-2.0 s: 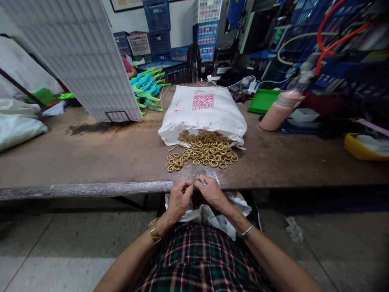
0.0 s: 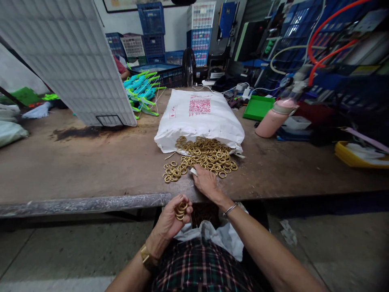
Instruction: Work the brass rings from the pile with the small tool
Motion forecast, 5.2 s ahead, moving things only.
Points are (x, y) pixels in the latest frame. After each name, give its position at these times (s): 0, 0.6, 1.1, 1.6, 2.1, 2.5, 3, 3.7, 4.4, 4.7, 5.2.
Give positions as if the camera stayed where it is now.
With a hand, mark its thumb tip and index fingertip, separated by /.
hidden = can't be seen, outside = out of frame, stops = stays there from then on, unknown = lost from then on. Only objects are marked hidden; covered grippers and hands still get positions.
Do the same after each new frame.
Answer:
small knife with white-wrapped handle: (193, 171) (203, 180) (205, 186) (204, 186) (200, 187) (200, 189) (195, 197) (193, 183) (187, 169) (196, 175) (196, 187)
brass ring: hidden (195, 182) (194, 191) (194, 193) (192, 195) (191, 196) (190, 194) (190, 196) hidden hidden hidden
brass ring: hidden hidden hidden hidden hidden hidden hidden hidden hidden (190, 181) (189, 195)
left hand: (184, 198)/(186, 201) (189, 188)/(186, 186) (195, 195)/(196, 199) (195, 196)/(196, 201) (193, 196)/(194, 201) (191, 194)/(193, 202) (188, 191)/(188, 198) (186, 196)/(186, 205) (177, 194)/(177, 197) (181, 191)/(180, 196) (188, 185)/(187, 195)
right hand: (195, 174)/(195, 171) (197, 179)/(196, 184) (196, 189)/(198, 193) (195, 190)/(199, 195) (193, 190)/(195, 198) (193, 192)/(195, 200) (195, 199)/(193, 204) (196, 186)/(194, 185) (189, 172)/(190, 170) (194, 177)/(193, 179) (190, 187)/(190, 191)

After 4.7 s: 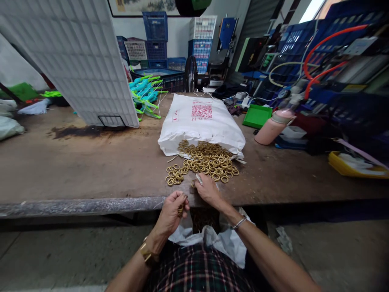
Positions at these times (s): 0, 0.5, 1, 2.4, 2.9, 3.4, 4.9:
small knife with white-wrapped handle: (199, 178) (199, 190) (203, 186) (197, 196) (194, 184) (173, 166) (206, 189)
brass ring: (193, 184) (193, 198) (195, 194) (193, 195) (192, 197) hidden hidden
handful of brass rings: (181, 211) hidden hidden hidden hidden (170, 208) hidden
left hand: (187, 193)/(185, 199) (193, 188)/(190, 199) (195, 192)/(192, 199) (194, 192)/(192, 198) (191, 198)/(190, 207) (173, 194)/(176, 193) (199, 195)/(198, 201)
right hand: (197, 180)/(196, 182) (193, 190)/(194, 195) (197, 189)/(198, 197) (200, 200)/(195, 200) (199, 189)/(195, 187) (175, 168)/(176, 167) (199, 192)/(199, 196)

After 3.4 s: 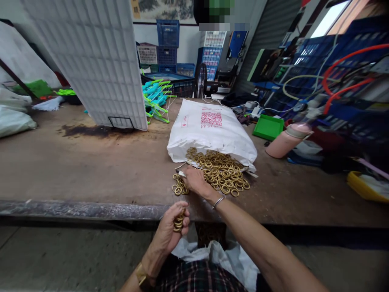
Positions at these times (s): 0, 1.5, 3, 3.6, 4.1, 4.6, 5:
small knife with white-wrapped handle: (181, 174) (217, 203) (200, 196) (176, 186) (192, 187) (176, 174) (181, 176)
left hand: (183, 207)/(185, 205) (210, 210)/(208, 215) (214, 236)/(212, 241) (210, 237)/(214, 241) (203, 241)/(206, 241) (202, 244)/(201, 238) (195, 240)/(198, 239)
right hand: (183, 177)/(184, 175) (209, 206)/(209, 210) (204, 200)/(200, 196) (178, 190)/(176, 182) (194, 189)/(192, 186) (179, 177)/(176, 172) (183, 178)/(178, 174)

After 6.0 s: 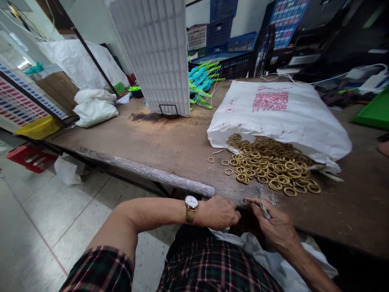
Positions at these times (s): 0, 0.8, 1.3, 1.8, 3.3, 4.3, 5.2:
small knife with white-wrapped handle: (264, 210) (263, 210) (258, 209) (258, 209) (259, 198) (242, 201) (228, 172)
brass ring: (248, 200) (247, 200) (244, 200) (244, 200) (247, 199) (239, 195) (225, 192)
left hand: (231, 219)/(232, 219) (230, 218)/(230, 218) (230, 218)/(230, 218) (229, 218)/(229, 217) (246, 202)/(246, 206) (239, 194)/(236, 198) (229, 188)/(228, 195)
right hand: (252, 205)/(248, 201) (251, 204)/(247, 200) (249, 206)/(246, 201) (249, 206)/(246, 200) (250, 194)/(248, 207) (244, 206)/(238, 206) (235, 176)/(229, 169)

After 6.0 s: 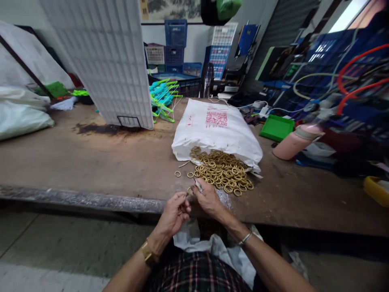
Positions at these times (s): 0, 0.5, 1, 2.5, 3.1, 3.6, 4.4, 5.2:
small knife with white-wrapped handle: (199, 186) (201, 194) (204, 195) (175, 171) (178, 184) (197, 200) (208, 219) (212, 189)
brass ring: (190, 192) (192, 199) (194, 199) hidden hidden hidden hidden hidden
brass ring: hidden hidden hidden hidden (173, 189) (188, 207) (205, 220) hidden
handful of brass rings: hidden hidden hidden (165, 213) hidden hidden hidden (197, 236)
left hand: (187, 195)/(186, 195) (196, 200)/(195, 205) (192, 199)/(192, 207) (169, 196)/(171, 197) (171, 188)/(173, 191) (190, 209)/(191, 213) (204, 218)/(202, 224) (204, 215)/(205, 222)
right hand: (192, 185)/(193, 190) (195, 194)/(197, 204) (196, 195)/(198, 203) (177, 174)/(178, 171) (178, 186)/(175, 187) (190, 201)/(192, 213) (210, 225)/(206, 226) (211, 190)/(210, 186)

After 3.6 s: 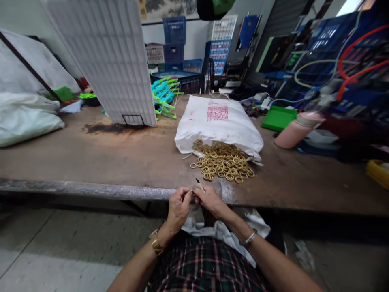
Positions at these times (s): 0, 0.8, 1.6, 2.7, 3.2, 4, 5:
small knife with white-wrapped handle: (200, 186) (211, 203) (215, 178) (209, 173) (224, 179) (217, 187) (209, 195)
brass ring: (193, 191) (208, 202) hidden hidden hidden hidden hidden
brass ring: hidden hidden hidden hidden (212, 183) (209, 190) (206, 191)
handful of brass rings: hidden hidden (201, 215) (198, 203) hidden hidden hidden
left hand: (194, 192)/(195, 197) (207, 199)/(206, 206) (207, 198)/(208, 204) (203, 187)/(201, 193) (212, 183)/(212, 183) (211, 193)/(211, 197) (207, 190)/(204, 197)
right hand: (194, 187)/(196, 197) (213, 208)/(209, 209) (214, 178)/(213, 175) (211, 177)/(209, 175) (217, 182)/(216, 185) (211, 187)/(213, 195) (211, 199)/(207, 199)

